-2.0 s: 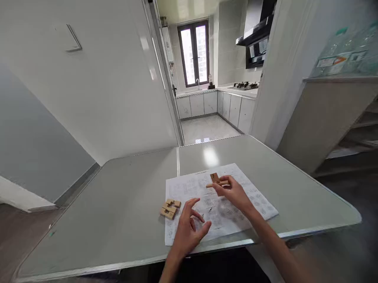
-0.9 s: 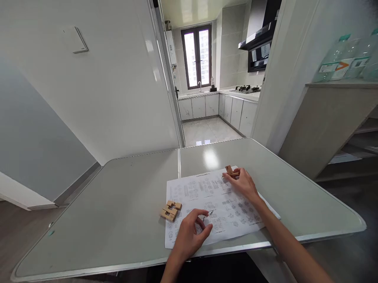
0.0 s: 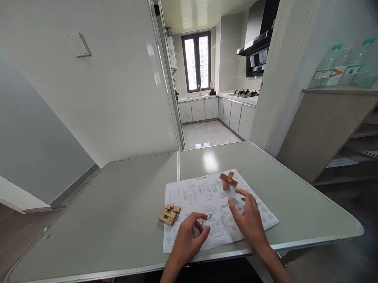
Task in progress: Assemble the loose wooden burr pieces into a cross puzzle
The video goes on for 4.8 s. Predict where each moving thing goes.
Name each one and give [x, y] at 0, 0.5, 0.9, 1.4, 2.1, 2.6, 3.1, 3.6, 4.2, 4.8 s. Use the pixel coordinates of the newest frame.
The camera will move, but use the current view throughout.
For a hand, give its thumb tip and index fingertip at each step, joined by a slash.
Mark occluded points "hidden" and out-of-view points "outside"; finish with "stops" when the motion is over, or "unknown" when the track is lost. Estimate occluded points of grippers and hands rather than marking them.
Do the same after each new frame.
light notched wooden burr piece: [166, 219] [167, 220] [168, 220] [169, 221] [173, 222] hidden hidden hidden [189, 218] [183, 214]
light notched wooden burr piece: [173, 208] [173, 208] [174, 209] [175, 208] [180, 209] [182, 209] [186, 208] [203, 213] [203, 211] [201, 210]
light notched wooden burr piece: [169, 214] [170, 214] [170, 214] [171, 214] [175, 215] [178, 215] [182, 212] [199, 216] [194, 212] [194, 212]
left hand: [209, 226]/[209, 219] [185, 216]/[181, 204] [176, 215]/[167, 203] [177, 215]/[170, 204] [180, 217]/[175, 204] [183, 213]/[180, 202] [186, 212]/[184, 201] [203, 219]/[203, 204] [195, 225]/[190, 206] [185, 218]/[183, 205]
right hand: [231, 200]/[234, 191] [225, 215]/[222, 212] [223, 215]/[221, 214] [223, 216]/[221, 213] [223, 216]/[221, 214] [223, 216]/[221, 214] [223, 216]/[220, 214] [223, 216]/[221, 214] [210, 220]/[205, 211] [205, 215]/[199, 211]

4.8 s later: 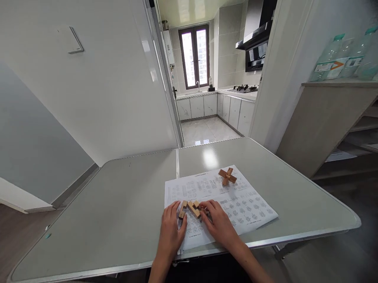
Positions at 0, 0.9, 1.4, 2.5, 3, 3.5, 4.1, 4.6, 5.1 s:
light notched wooden burr piece: [182, 211] [178, 213] [177, 214] [176, 208] [178, 209] [181, 217] [170, 215] [180, 215] [188, 223]
light notched wooden burr piece: [200, 207] [206, 207] [207, 215] [201, 209] [199, 210] [191, 214] [194, 210] [190, 213] [192, 213]
left hand: [184, 215]/[182, 202] [180, 209]/[179, 211] [178, 209]/[179, 210] [172, 208]/[174, 204] [173, 208]/[177, 204] [176, 211]/[180, 208] [165, 207]/[175, 209] [180, 210]/[188, 207] [184, 212]/[196, 210]
right hand: [204, 212]/[198, 208] [208, 206]/[204, 204] [209, 205]/[205, 210] [202, 213]/[204, 208] [200, 214]/[201, 211] [189, 219]/[187, 214] [202, 205]/[193, 203] [197, 213]/[193, 210] [194, 212]/[191, 209]

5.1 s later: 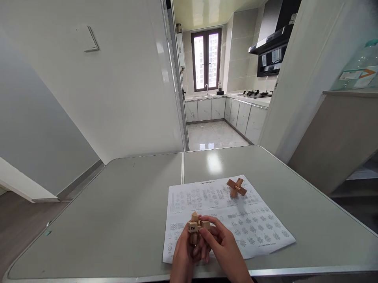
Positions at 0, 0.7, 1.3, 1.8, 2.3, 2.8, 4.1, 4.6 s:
light notched wooden burr piece: [194, 237] [198, 229] [201, 234] [197, 229] [178, 192] [177, 192] [178, 195] [183, 196]
light notched wooden burr piece: [199, 226] [201, 225] [200, 229] [195, 224] [178, 188] [178, 188] [178, 189] [181, 192]
light notched wooden burr piece: [196, 217] [196, 217] [196, 217] [196, 217] [196, 217] [189, 216] [190, 190] [187, 196]
left hand: [190, 224]/[202, 221] [200, 234]/[195, 216] [206, 243]/[196, 219] [203, 240]/[198, 214] [185, 200]/[180, 185] [185, 198]/[179, 184] [185, 198]/[178, 186] [191, 204]/[186, 190]
right hand: [202, 227]/[198, 221] [203, 230]/[201, 229] [204, 229]/[204, 236] [201, 218]/[202, 231] [193, 209]/[196, 205] [187, 216]/[191, 217] [192, 196]/[188, 193] [191, 204]/[186, 188]

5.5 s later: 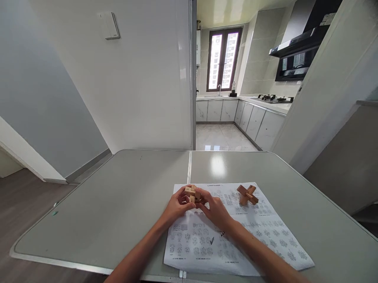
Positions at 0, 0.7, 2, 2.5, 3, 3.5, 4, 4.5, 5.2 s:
light notched wooden burr piece: [191, 196] [192, 195] [195, 199] [194, 197] [196, 198] [216, 179] [231, 181] [232, 181] [235, 184]
light notched wooden burr piece: [190, 190] [191, 191] [194, 194] [193, 193] [195, 199] [217, 177] [231, 179] [232, 180] [236, 183]
light notched wooden burr piece: [197, 197] [196, 198] [197, 197] [196, 197] [198, 201] [217, 179] [232, 181] [233, 181] [237, 185]
left hand: [197, 204]/[195, 188] [200, 206]/[196, 187] [200, 209]/[195, 189] [201, 208]/[194, 186] [201, 210]/[197, 188] [193, 195]/[187, 181] [191, 193]/[189, 185] [189, 191]/[188, 189] [189, 192]/[189, 193]
right hand: [198, 203]/[195, 191] [201, 202]/[193, 188] [200, 196]/[199, 193] [201, 194]/[196, 192] [201, 194]/[201, 204] [215, 179]/[213, 181] [225, 177]/[224, 180] [225, 176]/[225, 182] [225, 176]/[222, 180]

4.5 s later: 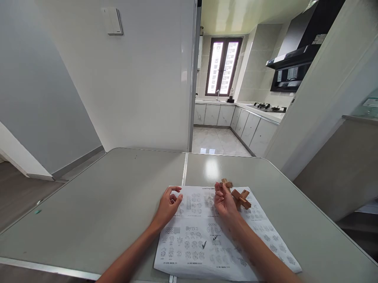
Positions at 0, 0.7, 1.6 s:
right hand: [220, 180]/[220, 186] [220, 180]/[217, 184] [200, 192]/[201, 194]

